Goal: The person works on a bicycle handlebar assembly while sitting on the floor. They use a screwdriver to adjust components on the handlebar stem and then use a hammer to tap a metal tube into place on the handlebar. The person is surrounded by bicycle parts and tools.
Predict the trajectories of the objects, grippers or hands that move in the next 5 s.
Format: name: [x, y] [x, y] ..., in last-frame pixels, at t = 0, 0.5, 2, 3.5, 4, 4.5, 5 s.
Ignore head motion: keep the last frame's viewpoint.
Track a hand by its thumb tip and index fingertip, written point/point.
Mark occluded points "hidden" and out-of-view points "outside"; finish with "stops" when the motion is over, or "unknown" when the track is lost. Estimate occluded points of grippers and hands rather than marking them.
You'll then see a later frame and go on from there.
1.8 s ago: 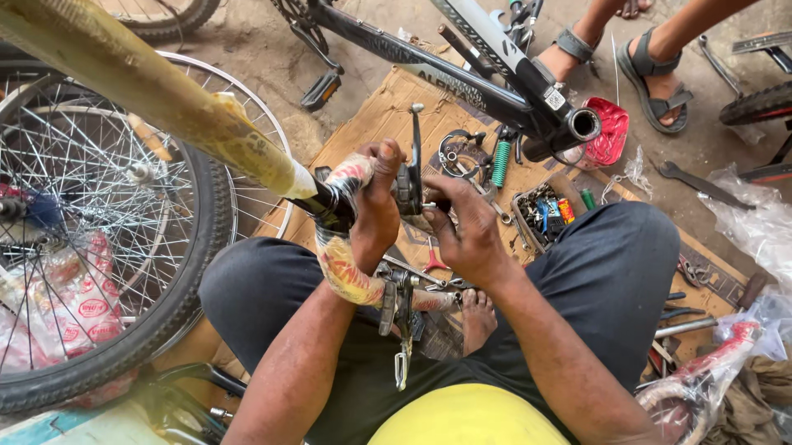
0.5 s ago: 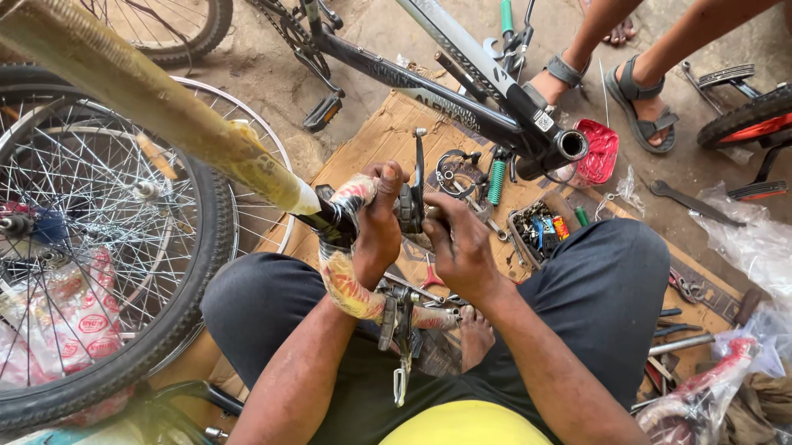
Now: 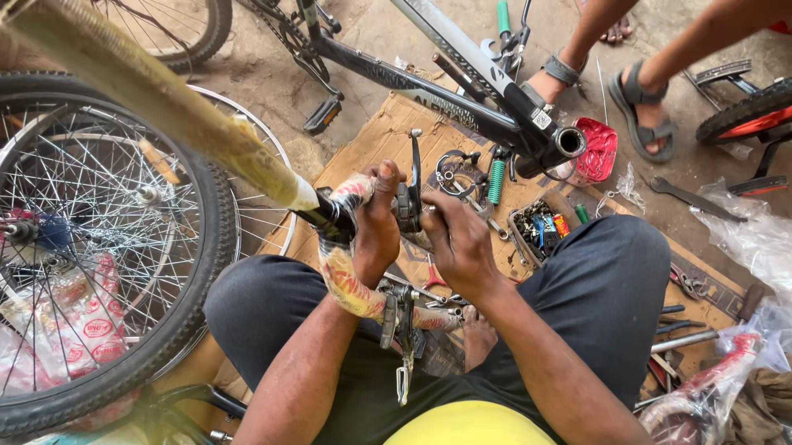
wrapped handlebar with stem and brake levers: [334, 222] [329, 216] [293, 233] [315, 239] [288, 232] [297, 235] [298, 236]
red Y-shaped hex wrench: [434, 278] [434, 278] [434, 278] [458, 217] [488, 226] [452, 239] [462, 225]
yellowish plastic wrapping sleeve: [167, 105] [180, 126] [170, 206] [136, 180] [124, 170] [133, 171] [136, 172]
left hand: [382, 167]/[397, 174] [382, 162]/[402, 176] [345, 157]/[366, 163] [372, 170]/[394, 179] [356, 167]/[398, 177] [362, 172]/[402, 181] [361, 174]/[397, 184]
right hand: [424, 216]/[426, 197] [427, 212]/[430, 189] [452, 233]/[447, 228] [480, 236]/[462, 206] [499, 238]/[489, 209] [450, 247]/[449, 228] [489, 230]/[465, 214]

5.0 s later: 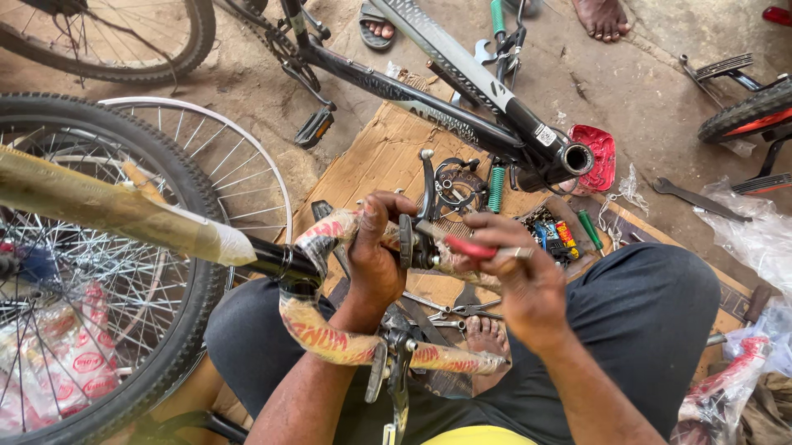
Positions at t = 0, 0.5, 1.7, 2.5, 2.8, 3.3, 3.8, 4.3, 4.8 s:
wrapped handlebar with stem and brake levers: [299, 268] [300, 266] [306, 272] [337, 270] [331, 266] [333, 264] [335, 260] [333, 257] [318, 249]
red Y-shaped hex wrench: [470, 248] [491, 299] [490, 268] [490, 275] [499, 272] [502, 275] [500, 268] stops
yellowish plastic wrapping sleeve: [124, 213] [125, 209] [129, 192] [164, 172] [157, 168] [155, 166] [163, 154] [171, 160] [161, 149]
left hand: [365, 202]/[403, 209] [365, 200]/[401, 208] [377, 206]/[408, 218] [406, 210]/[425, 224] [395, 204]/[419, 220] [397, 202]/[420, 219] [396, 197]/[420, 214] [402, 197]/[420, 214] [389, 191]/[419, 207]
right hand: [502, 263]/[475, 243] [528, 281]/[490, 274] [495, 280]/[479, 275] [514, 288]/[488, 270] [508, 270]/[504, 229] [533, 261]/[526, 220] [537, 267]/[544, 203] [518, 306]/[504, 302] [536, 253]/[520, 235]

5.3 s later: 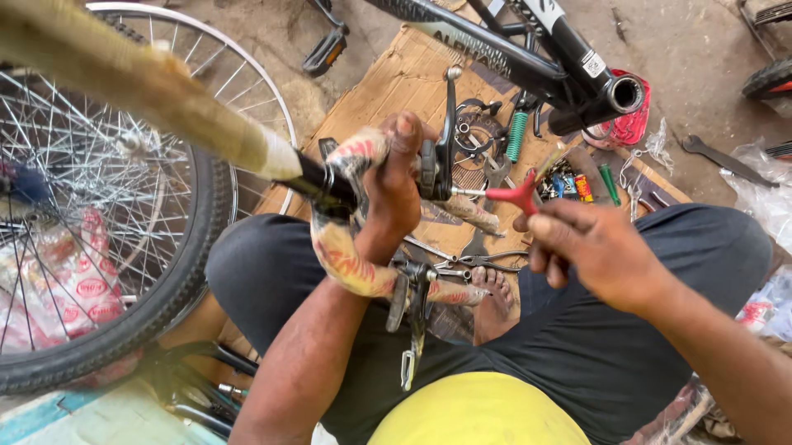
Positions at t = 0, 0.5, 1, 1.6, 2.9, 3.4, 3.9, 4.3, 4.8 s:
wrapped handlebar with stem and brake levers: [332, 192] [342, 183] [359, 193] [378, 210] [340, 211] [328, 193] [281, 157] [260, 155] [322, 150]
red Y-shaped hex wrench: [520, 195] [515, 214] [519, 226] [516, 216] [500, 229] [473, 215] [484, 191] stops
small box of bolts and parts: [563, 185] [563, 185] [563, 185] [563, 185] [563, 185] [563, 185] [563, 185] [563, 172] [582, 173]
yellowish plastic wrapping sleeve: [155, 89] [168, 49] [195, 39] [226, 68] [167, 123] [212, 139] hidden hidden hidden
left hand: [404, 114]/[428, 134] [417, 128]/[441, 152] [433, 136]/[445, 157] [454, 153]/[443, 170] [433, 154]/[427, 173] [414, 118]/[417, 140] [353, 93]/[375, 102] [263, 62]/[263, 52] [331, 102]/[336, 82]
right hand: [535, 226]/[539, 206] [533, 227]/[537, 208] [532, 245]/[533, 214] [525, 225]/[529, 209] [509, 224]/[512, 200] [489, 221]/[493, 210] [657, 202]/[673, 192] [529, 207]/[566, 157] [544, 202]/[576, 168]

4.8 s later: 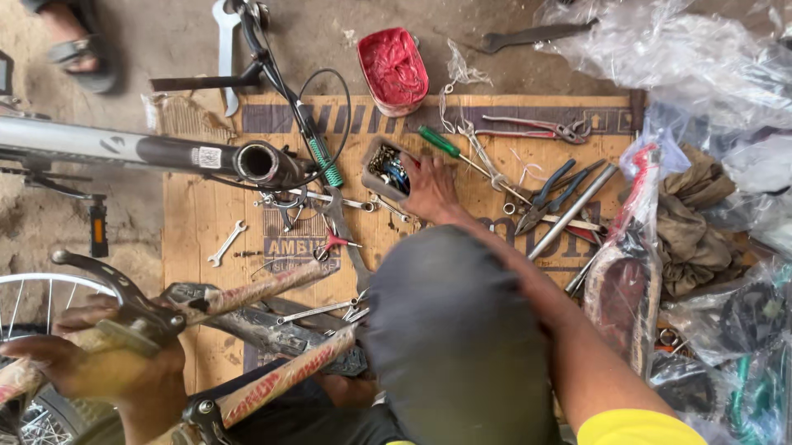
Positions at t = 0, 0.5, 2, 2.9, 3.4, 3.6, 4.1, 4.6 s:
wrapped handlebar with stem and brake levers: [87, 402] [121, 364] [186, 319] [259, 254] [204, 356] [140, 398] [107, 408] [169, 387]
small box of bolts and parts: [394, 172] [516, 127] [561, 184] stops
yellowish plastic wrapping sleeve: hidden hidden [93, 331] [224, 177] [86, 344] [52, 363] [59, 354] [85, 378]
left hand: [52, 366]/[58, 329] [47, 357]/[65, 334] [186, 251]/[192, 261] [233, 252]/[214, 264] [247, 349]/[208, 319] [181, 369]/[133, 336] [117, 389]/[80, 398] [234, 351]/[211, 318]
right hand: [399, 204]/[403, 154] [506, 165]/[537, 125] [383, 210]/[379, 201] [207, 313]/[155, 231] [58, 371]/[52, 313] [29, 409]/[33, 323] [51, 420]/[54, 329] [58, 397]/[74, 323]

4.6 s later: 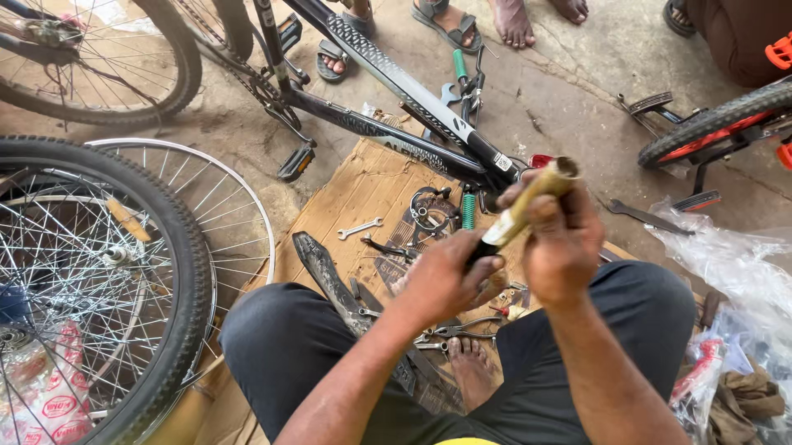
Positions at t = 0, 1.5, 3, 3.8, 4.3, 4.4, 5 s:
wrapped handlebar with stem and brake levers: [476, 253] [544, 232] [394, 263] [439, 257] [438, 260] [431, 257] [449, 260]
yellowish plastic wrapping sleeve: [526, 204] [615, 182] [336, 179] [433, 188] [425, 194] [427, 195] [466, 212]
left hand: [501, 263]/[492, 236] [561, 248]/[543, 219] [382, 173]/[365, 180] [415, 199]/[445, 202] [403, 178]/[420, 191] [381, 165]/[400, 190] [499, 214]/[508, 179]
right hand: [551, 199]/[537, 175] [646, 182]/[613, 159] [386, 275]/[386, 241] [435, 285]/[418, 247] [440, 289]/[421, 252] [441, 288]/[423, 251] [439, 287]/[415, 247]

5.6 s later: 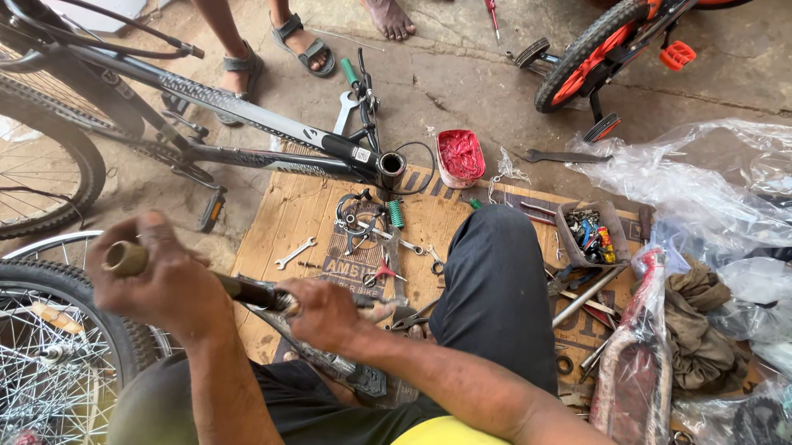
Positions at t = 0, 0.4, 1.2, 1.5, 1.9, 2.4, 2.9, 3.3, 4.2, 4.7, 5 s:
wrapped handlebar with stem and brake levers: [272, 298] [290, 299] [310, 278] [316, 273] [317, 277] [302, 273] [298, 278] [307, 288] [317, 300] [312, 316] [320, 298]
yellowish plastic wrapping sleeve: [155, 266] [174, 274] [242, 211] [258, 207] [264, 211] [237, 200] [222, 210] [215, 252] [260, 261] [257, 283] [244, 236]
left hand: [150, 218]/[146, 226] [190, 246]/[195, 255] [224, 223]/[224, 214] [258, 231]/[248, 219] [261, 232]/[256, 232] [265, 217]/[235, 213] [221, 237]/[218, 245] [168, 221]/[178, 233] [234, 238]/[252, 233] [278, 239]/[291, 245] [242, 206]/[247, 197]
right hand: [280, 312]/[273, 289] [310, 325]/[280, 297] [321, 300]/[309, 265] [330, 296]/[318, 264] [333, 298]/[320, 262] [303, 296]/[307, 261] [297, 300]/[296, 271] [318, 313]/[301, 282] [334, 326]/[325, 304] [334, 336]/[324, 314] [327, 325]/[322, 301]

